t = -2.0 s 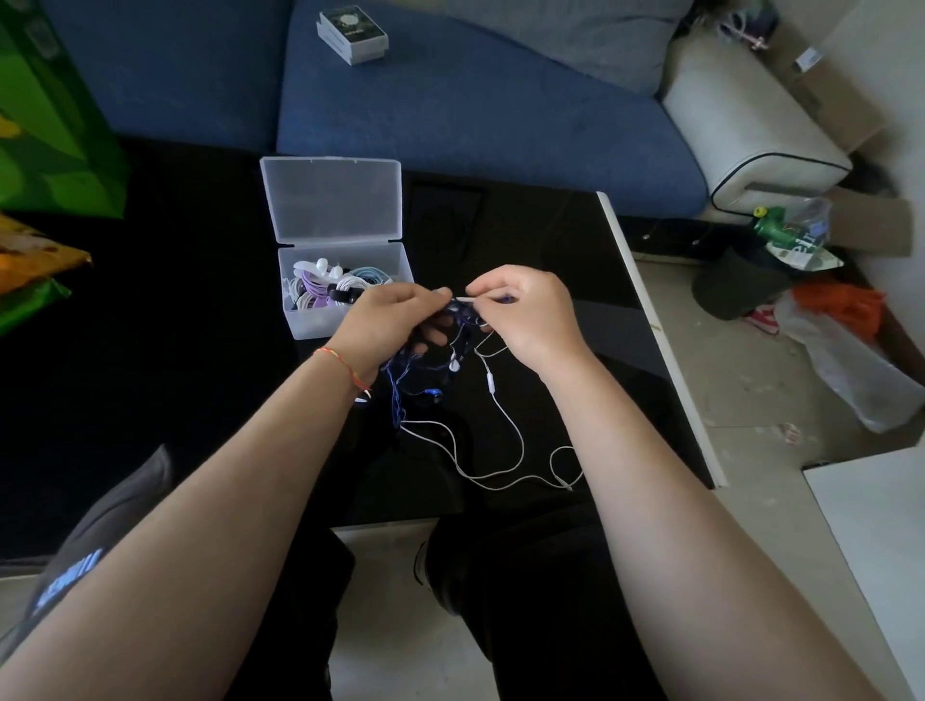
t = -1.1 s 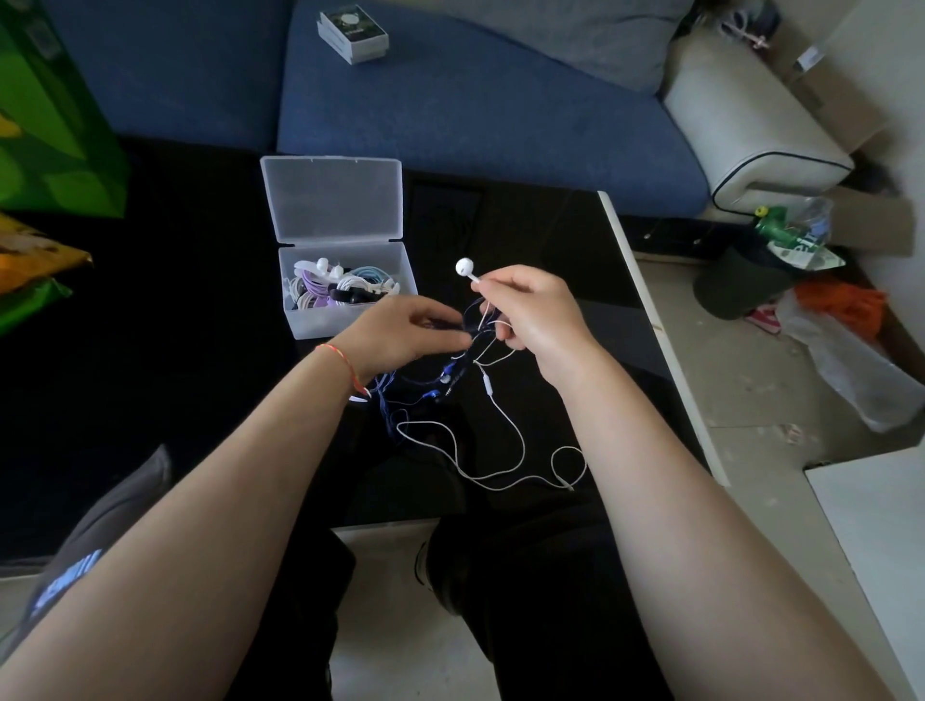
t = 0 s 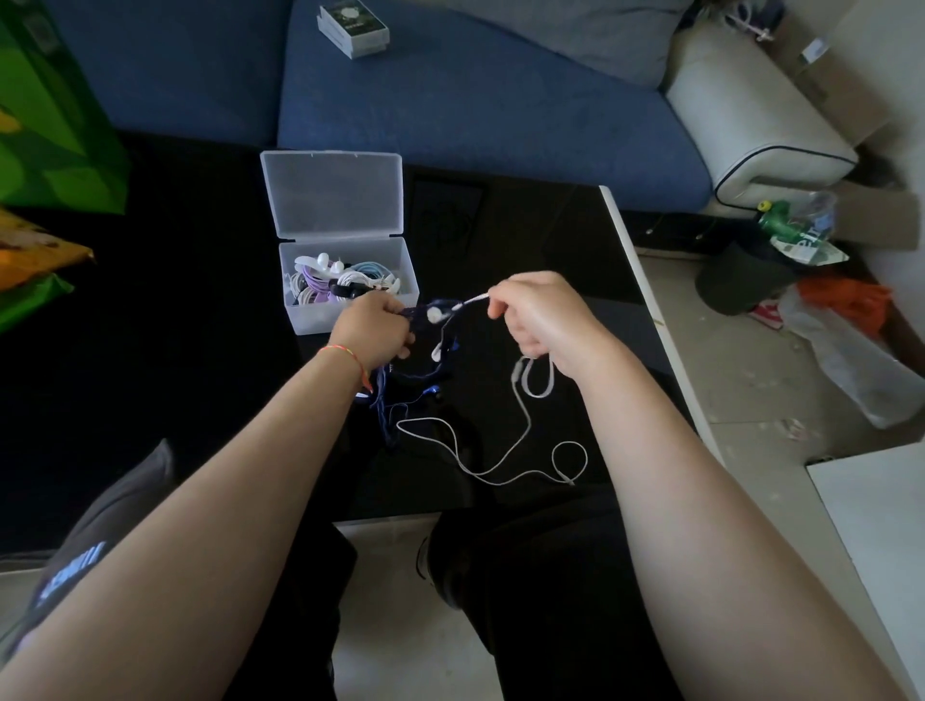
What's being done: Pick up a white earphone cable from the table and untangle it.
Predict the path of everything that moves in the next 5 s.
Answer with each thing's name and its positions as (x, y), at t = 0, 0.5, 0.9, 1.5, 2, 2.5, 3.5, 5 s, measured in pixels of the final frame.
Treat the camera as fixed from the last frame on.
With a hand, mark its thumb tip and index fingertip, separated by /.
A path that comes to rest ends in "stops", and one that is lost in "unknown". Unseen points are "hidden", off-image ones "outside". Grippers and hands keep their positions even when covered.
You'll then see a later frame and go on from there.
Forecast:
white earphones: (517, 384) (488, 385) (533, 385) (504, 385) (504, 384) (516, 382) (495, 377) (494, 377)
left hand: (396, 328)/(411, 324) (452, 337)/(454, 329) (453, 295)/(453, 315) (454, 304)/(457, 311) (459, 291)/(453, 324) (433, 297)/(445, 307) (450, 324)/(453, 333) (422, 309)/(439, 309)
right hand: (494, 302)/(492, 314) (498, 274)/(482, 287) (475, 294)/(475, 305) (463, 300)/(474, 320) (495, 267)/(502, 303) (472, 313)/(462, 319) (501, 247)/(486, 269) (486, 255)/(479, 284)

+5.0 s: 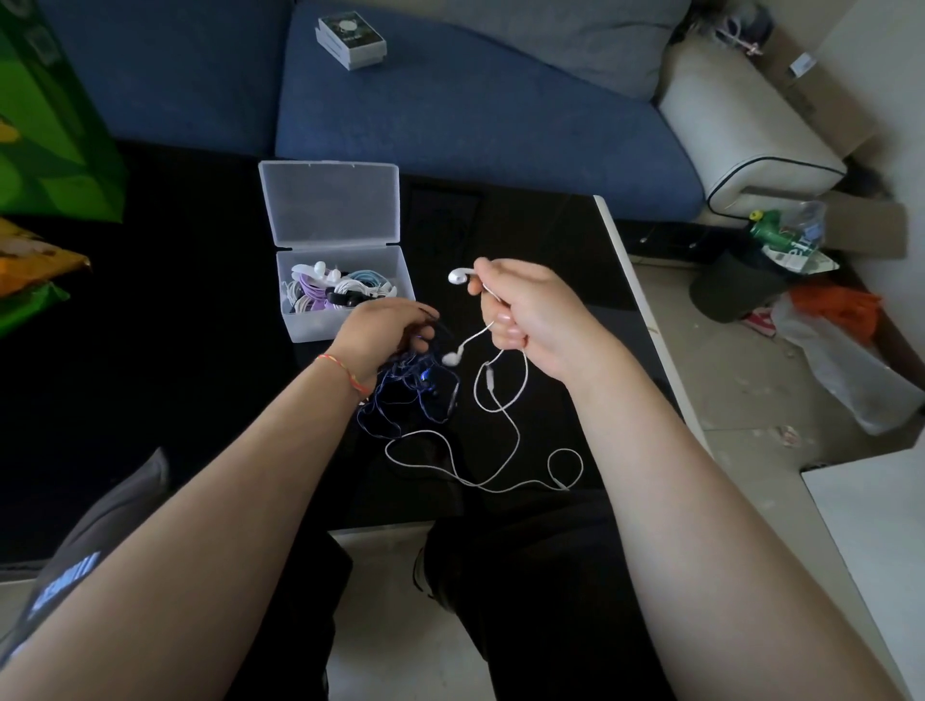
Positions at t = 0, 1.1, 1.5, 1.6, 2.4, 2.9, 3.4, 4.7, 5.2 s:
white earphones: (490, 384) (475, 401) (492, 377) (493, 376) (447, 383) (467, 372) (430, 376) (390, 365) (388, 369)
blue earphones: (409, 387) (365, 406) stops
left hand: (419, 317)/(435, 317) (377, 321)/(370, 348) (350, 345)/(350, 374) (377, 361)/(383, 371) (412, 346)/(405, 309) (428, 330)/(433, 360) (407, 344)/(414, 365) (362, 308)/(387, 300) (374, 321)/(394, 306)
right hand: (482, 264)/(474, 293) (469, 397)/(480, 398) (506, 346)/(482, 341) (501, 337)/(482, 338) (441, 352)/(444, 347) (505, 283)/(499, 292) (434, 318)/(408, 311) (402, 385)/(405, 404) (384, 391)/(398, 413)

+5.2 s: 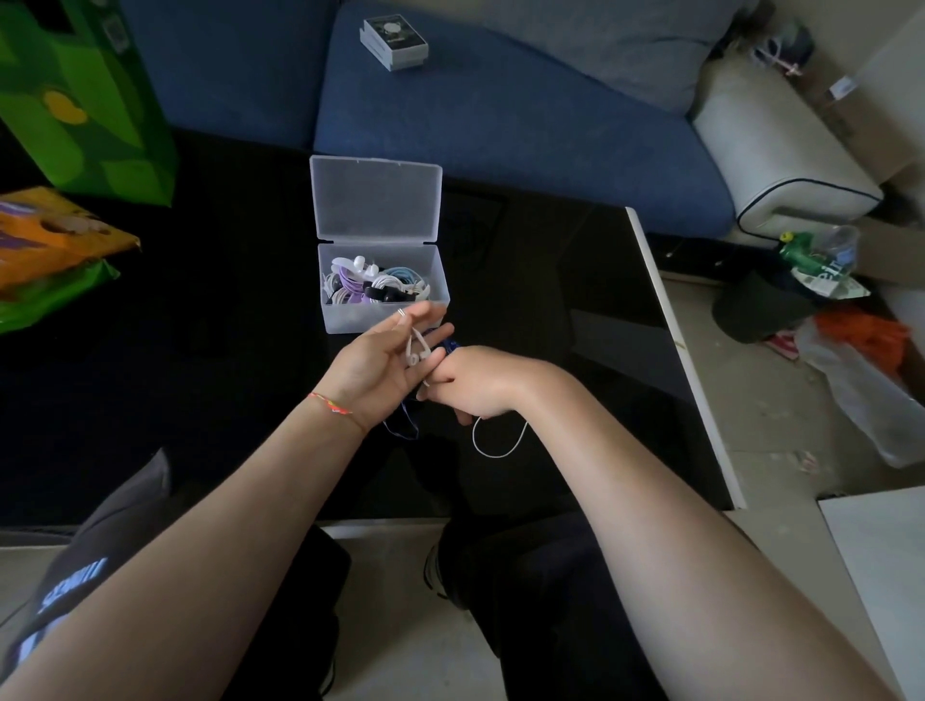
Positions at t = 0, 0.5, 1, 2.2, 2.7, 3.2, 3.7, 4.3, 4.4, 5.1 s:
white earphones: (425, 364) (428, 362) (430, 352) (440, 340) (451, 360) (452, 325) (441, 331) (451, 348) (454, 351) (462, 366)
left hand: (413, 317)/(435, 303) (413, 315)/(439, 304) (413, 321)/(435, 313) (433, 328)/(456, 320) (433, 340)/(457, 345) (433, 292)/(461, 278) (424, 291)/(450, 285) (454, 318)/(472, 342) (461, 317)/(483, 352) (468, 354)/(494, 359)
right hand: (420, 386)/(432, 409) (446, 376)/(456, 395) (447, 354)/(449, 368) (439, 352)/(449, 347) (458, 329)/(445, 293) (448, 336)/(437, 355) (457, 347)/(457, 367) (478, 320)/(455, 321) (484, 313)/(465, 309) (476, 324)/(473, 325)

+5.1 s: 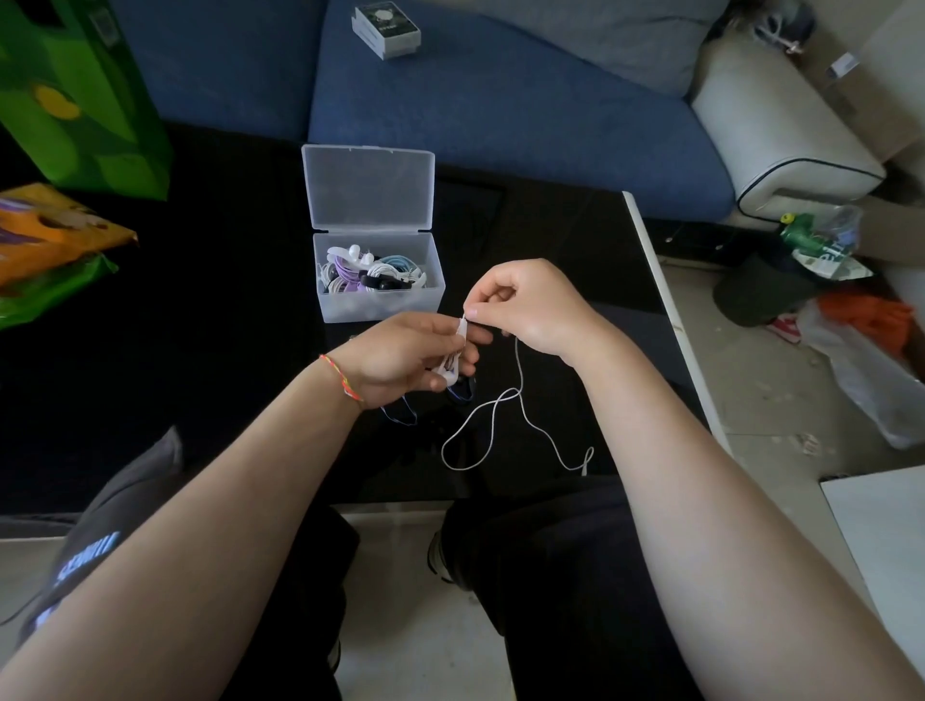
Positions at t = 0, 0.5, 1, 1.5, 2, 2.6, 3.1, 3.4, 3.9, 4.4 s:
white earphones: (457, 350) (459, 349) (439, 305) (432, 320) (441, 335) (454, 329) (459, 345) (463, 334) stops
left hand: (462, 338)/(488, 342) (469, 319)/(476, 345) (420, 265)/(446, 253) (419, 276)/(440, 277) (443, 297)/(463, 311) (447, 303)/(451, 332) (454, 317)/(475, 338) (454, 310)/(479, 319) (453, 309)/(449, 327) (452, 294)/(467, 314)
right hand: (469, 307)/(466, 309) (483, 295)/(466, 292) (449, 318)/(444, 335) (443, 342)/(438, 358) (458, 328)/(456, 338) (537, 291)/(542, 301) (483, 332)/(451, 320) (475, 322)/(470, 304) (478, 313)/(469, 306) (469, 313)/(463, 301)

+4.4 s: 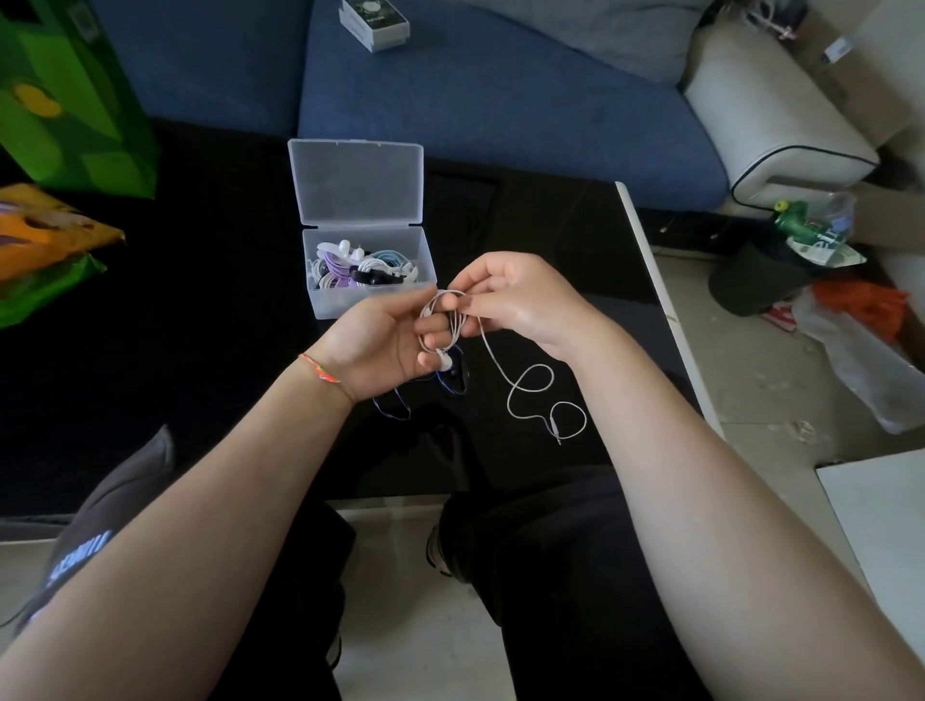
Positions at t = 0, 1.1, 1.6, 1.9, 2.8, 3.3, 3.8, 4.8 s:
white earphones: (451, 327) (459, 337) (458, 326) (432, 294) (413, 286) (415, 295) (449, 335) (453, 312)
left hand: (442, 287)/(457, 307) (460, 310)/(504, 325) (451, 305)/(492, 290) (418, 268)/(438, 248) (407, 271)/(424, 255) (413, 285)/(429, 273) (447, 310)/(461, 332) (433, 286)/(437, 291)
right hand: (459, 307)/(453, 294) (485, 285)/(463, 296) (476, 303)/(445, 298) (435, 324)/(442, 346) (448, 306)/(450, 325) (460, 292)/(461, 306) (477, 286)/(470, 298) (462, 292)/(446, 295)

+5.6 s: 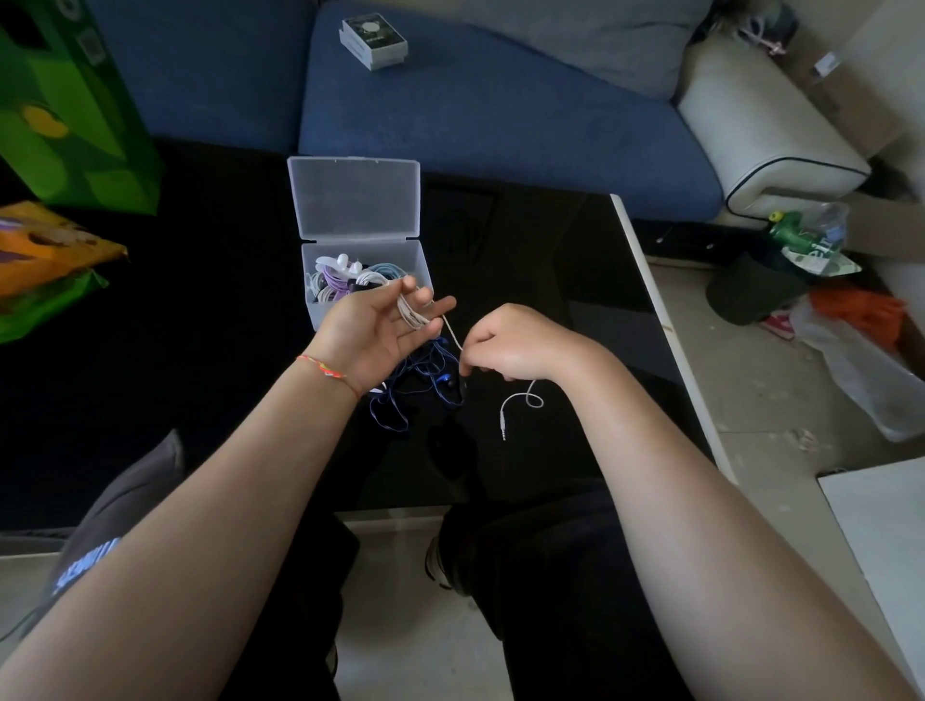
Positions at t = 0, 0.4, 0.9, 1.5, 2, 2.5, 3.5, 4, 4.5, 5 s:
white earphones: (422, 315) (424, 323) (426, 343) (438, 356) (450, 348) (452, 360) (421, 301) (421, 307) (426, 315) (431, 310)
left hand: (406, 282)/(417, 284) (420, 291)/(431, 294) (429, 309)/(446, 315) (450, 318)/(464, 334) (454, 322)/(471, 344) (454, 328)/(455, 361) (406, 268)/(433, 257) (407, 274)/(434, 270) (414, 274)/(435, 278) (409, 275)/(416, 285)
right hand: (465, 357)/(459, 370) (467, 343)/(476, 369) (463, 342)/(462, 365) (453, 328)/(451, 333) (483, 304)/(470, 286) (483, 331)/(443, 313) (438, 333)/(431, 347) (433, 344)/(439, 366) (440, 330)/(439, 347) (438, 301)/(447, 340)

